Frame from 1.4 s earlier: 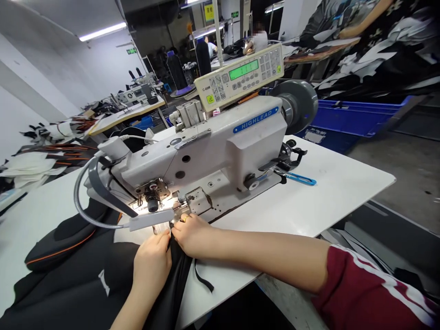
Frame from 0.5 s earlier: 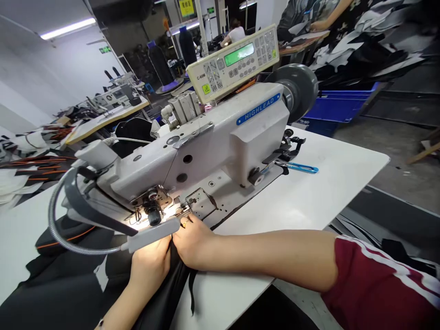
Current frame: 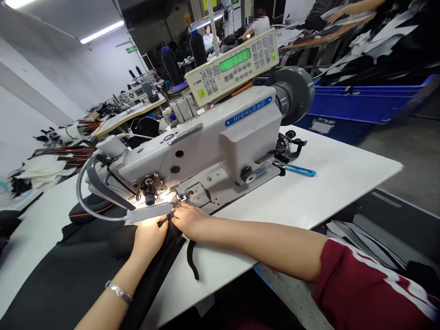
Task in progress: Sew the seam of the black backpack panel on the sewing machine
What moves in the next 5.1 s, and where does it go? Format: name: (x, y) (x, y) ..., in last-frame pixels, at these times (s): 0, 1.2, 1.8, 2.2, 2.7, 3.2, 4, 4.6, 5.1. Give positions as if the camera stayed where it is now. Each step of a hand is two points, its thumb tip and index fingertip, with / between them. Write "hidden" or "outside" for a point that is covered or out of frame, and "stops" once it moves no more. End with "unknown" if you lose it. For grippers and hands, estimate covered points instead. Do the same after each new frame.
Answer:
black fabric panel with orange trim and grey lining: (93, 266) (94, 253) (93, 241) (95, 239) (92, 237) (94, 220) (93, 240) (97, 242) (92, 241)
left hand: (166, 220)/(168, 225) (159, 219)/(166, 215) (162, 219)/(167, 217) (160, 219)/(166, 216) (139, 245)/(141, 231) (132, 229)/(131, 214) (155, 226)/(163, 226) (162, 223)/(166, 224) (157, 234)/(168, 226)
right hand: (177, 226)/(177, 223) (171, 235)/(170, 224) (169, 248)/(167, 231) (158, 257)/(158, 232) (159, 259)/(160, 232) (157, 256)/(161, 234) (157, 261)/(161, 235) (161, 268)/(164, 247) (179, 232)/(173, 226)

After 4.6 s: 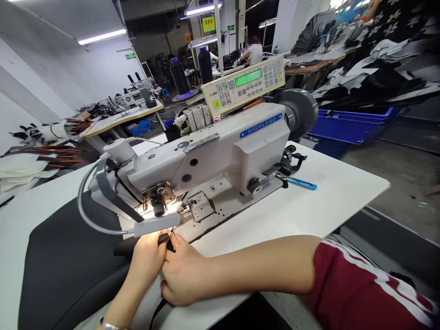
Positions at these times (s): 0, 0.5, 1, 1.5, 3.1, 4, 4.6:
black fabric panel with orange trim and grey lining: (86, 261) (80, 260) (82, 261) (80, 259) (72, 244) outside outside
left hand: (163, 237)/(167, 238) (156, 250)/(169, 240) (156, 249)/(170, 238) (154, 244)/(170, 232) (150, 251)/(159, 245) outside outside
right hand: (160, 291)/(163, 265) (180, 247)/(174, 241) (175, 253)/(173, 246) (174, 252)/(174, 243) (173, 251)/(169, 243) outside outside

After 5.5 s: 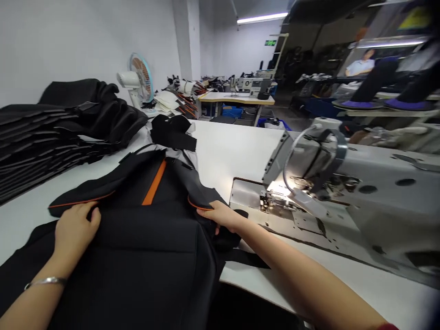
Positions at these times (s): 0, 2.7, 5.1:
black fabric panel with orange trim and grey lining: (137, 234) (145, 195) (115, 208)
left hand: (101, 210)/(100, 204) (91, 199)/(81, 194) (166, 214)/(179, 201)
right hand: (196, 212)/(196, 216) (189, 234)/(184, 211) (119, 314)/(114, 296)

